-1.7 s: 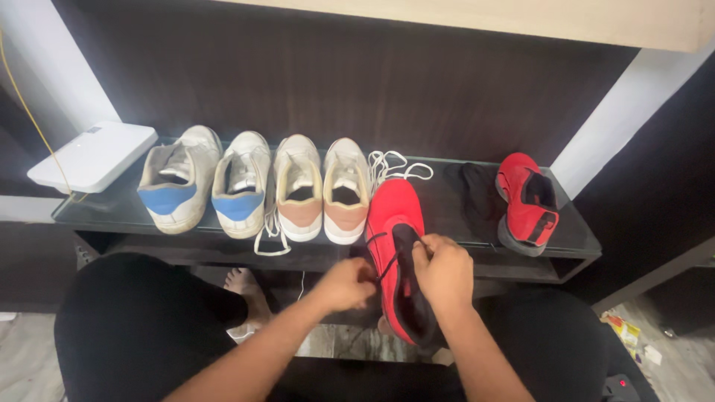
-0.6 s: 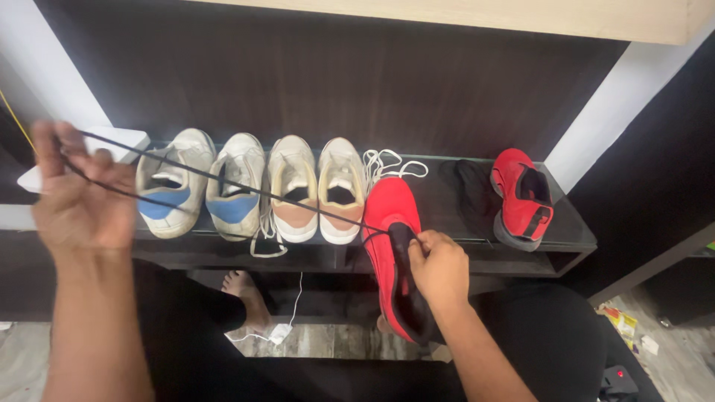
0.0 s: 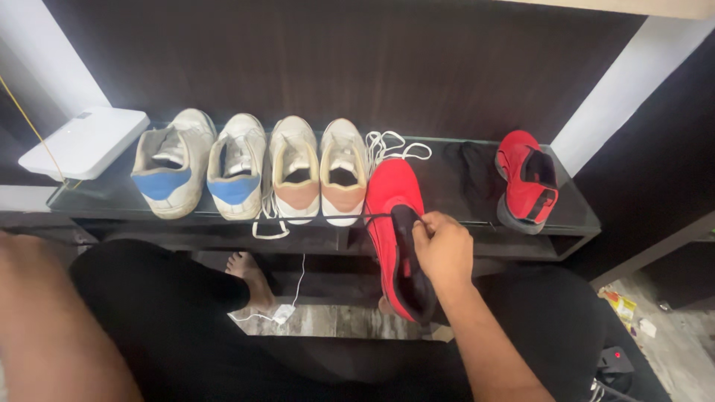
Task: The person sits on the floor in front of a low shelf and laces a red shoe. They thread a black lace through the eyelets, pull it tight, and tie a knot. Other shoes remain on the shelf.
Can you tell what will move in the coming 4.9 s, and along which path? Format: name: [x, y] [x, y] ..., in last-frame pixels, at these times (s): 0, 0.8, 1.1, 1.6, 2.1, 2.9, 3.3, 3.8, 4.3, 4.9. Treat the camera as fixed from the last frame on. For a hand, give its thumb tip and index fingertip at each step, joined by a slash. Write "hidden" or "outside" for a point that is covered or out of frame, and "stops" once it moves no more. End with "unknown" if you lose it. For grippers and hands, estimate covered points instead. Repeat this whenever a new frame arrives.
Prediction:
black shoelace: [268, 220] [377, 245] [380, 244] [381, 221] [388, 221] [389, 227] [377, 235] [381, 245] [213, 169] [235, 233]
left hand: [56, 189]/[59, 180] [325, 280]/[327, 269] [366, 234]/[374, 234] [370, 229]/[375, 219] [363, 237]/[383, 213] [389, 222]/[388, 219] [367, 241]/[359, 248] [375, 286]/[382, 286] [49, 169]/[47, 174] [0, 190]/[20, 190]

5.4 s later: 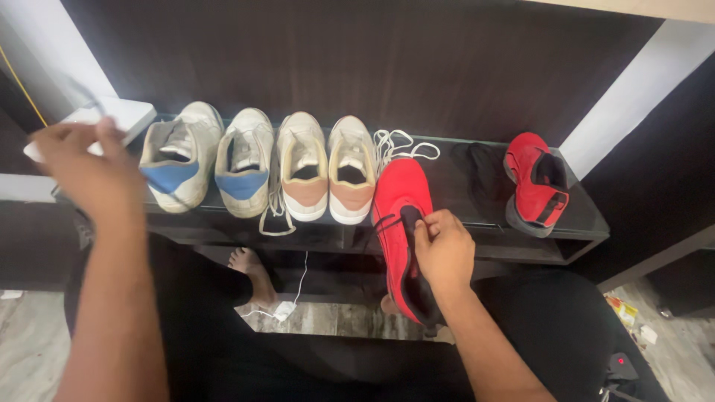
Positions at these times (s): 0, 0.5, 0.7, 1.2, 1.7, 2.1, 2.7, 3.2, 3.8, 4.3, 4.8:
red shoe: [406, 236] [405, 238] [405, 236] [406, 237] [407, 243] [407, 243] [410, 247] stops
black shoelace: [378, 227] [385, 237] [386, 234] [397, 234] [411, 225] [382, 299] [420, 221] stops
left hand: [105, 120]/[111, 134] [340, 201]/[354, 206] [369, 220]/[369, 221] [384, 237]/[396, 239] [410, 208]/[412, 209] [408, 210]/[409, 207] [414, 228]/[419, 220] [414, 227]/[418, 220] [414, 226]/[414, 221] stops

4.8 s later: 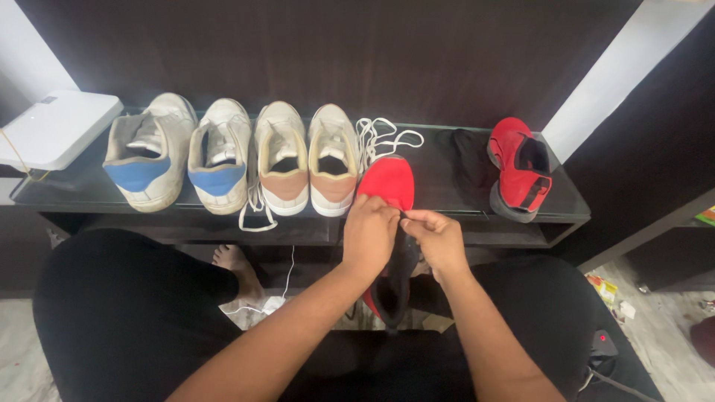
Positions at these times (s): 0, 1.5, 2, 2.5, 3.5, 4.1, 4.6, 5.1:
black shoelace: [401, 213] [399, 223] [404, 216] [407, 209] [405, 205] [411, 203] stops
left hand: [396, 216]/[397, 216] [391, 224]/[395, 219] [396, 225]/[399, 218] [397, 216]/[402, 205] [399, 210]/[400, 198] [404, 207]/[408, 198] [408, 211]/[409, 205] [406, 219]/[409, 204]
right hand: [403, 223]/[402, 216] [398, 235]/[399, 222] [408, 221]/[407, 212] [412, 216]/[411, 210] [415, 214]/[414, 202] [415, 209]/[414, 200] [418, 205]/[413, 203] [419, 203]/[421, 202]

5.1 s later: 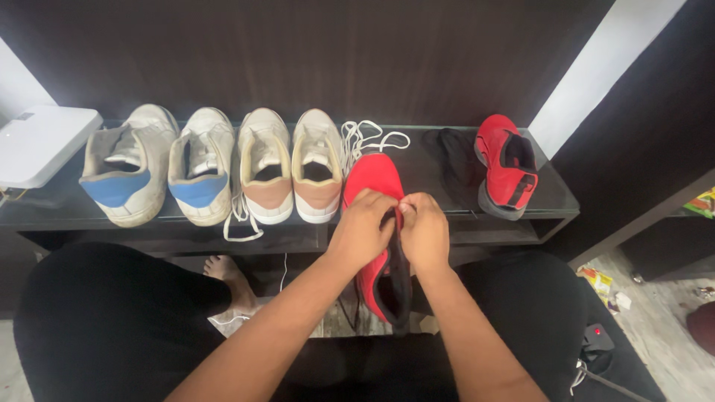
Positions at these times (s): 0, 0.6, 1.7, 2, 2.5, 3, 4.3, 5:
red shoe: [385, 238] [382, 235] [383, 223] stops
black shoelace: [399, 207] [406, 208] [370, 195] stops
left hand: [390, 221]/[393, 206] [393, 271]/[394, 216] [369, 220]/[363, 211] stops
right hand: [404, 204]/[406, 203] [417, 196]/[416, 198] [487, 187]/[479, 190] [470, 192]/[464, 178] [410, 206]/[412, 198] [436, 202]/[437, 190] [410, 204]/[410, 195] [472, 199]/[475, 190]

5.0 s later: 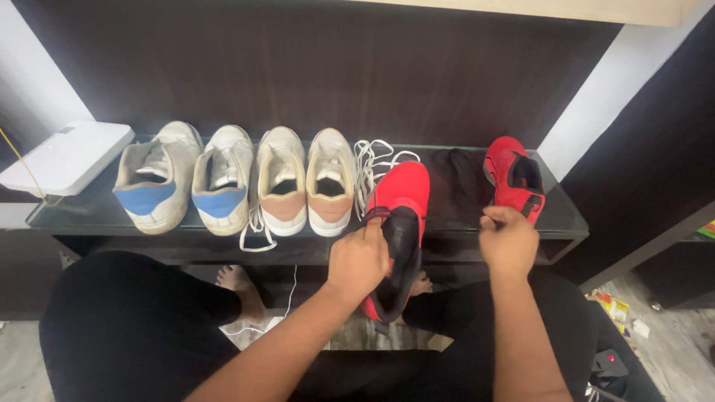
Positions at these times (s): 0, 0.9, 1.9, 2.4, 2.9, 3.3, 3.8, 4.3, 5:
right hand: [484, 218]/[488, 210] [505, 233]/[497, 226] [468, 217]/[458, 213] [460, 219]/[461, 210] [436, 224]/[437, 220] [484, 223]/[485, 223] [506, 223]/[508, 226] [517, 222]/[521, 225] [409, 223]/[422, 215]

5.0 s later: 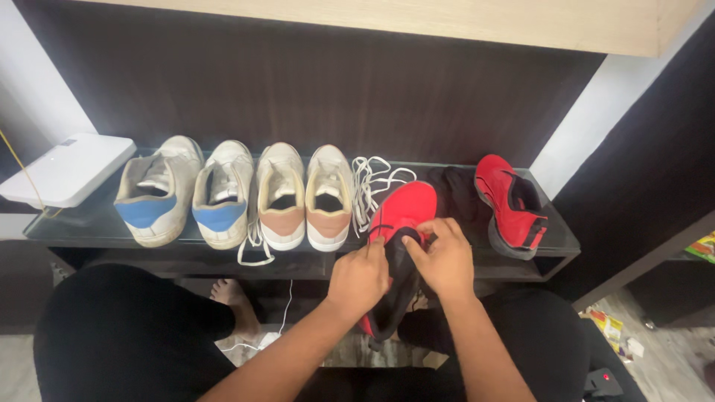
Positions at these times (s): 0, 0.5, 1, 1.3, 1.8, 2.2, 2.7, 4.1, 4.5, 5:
red shoe: [400, 256] [400, 256] [391, 246] [386, 243] [385, 242] [391, 244] [395, 247] [391, 247] [393, 249] [396, 252]
black shoelace: [384, 228] [419, 233] [422, 225] [468, 218] [412, 214] [440, 232] [447, 245] [411, 237] [383, 231] [383, 230]
left hand: [382, 256]/[381, 240] [379, 257]/[382, 232] [364, 245]/[370, 232] [356, 238]/[360, 226] [354, 238]/[358, 225] [363, 242]/[367, 230] [372, 247]/[373, 234] [383, 240]/[372, 238] [386, 248]/[373, 243] [390, 259]/[381, 253]
right hand: [408, 239]/[421, 231] [429, 229]/[431, 230] [465, 229]/[465, 224] [625, 243]/[618, 240] [630, 239]/[635, 226] [453, 224]/[453, 219] [467, 249]/[463, 249] [403, 260]/[404, 259] [404, 254]/[407, 256] [388, 244]/[393, 229]

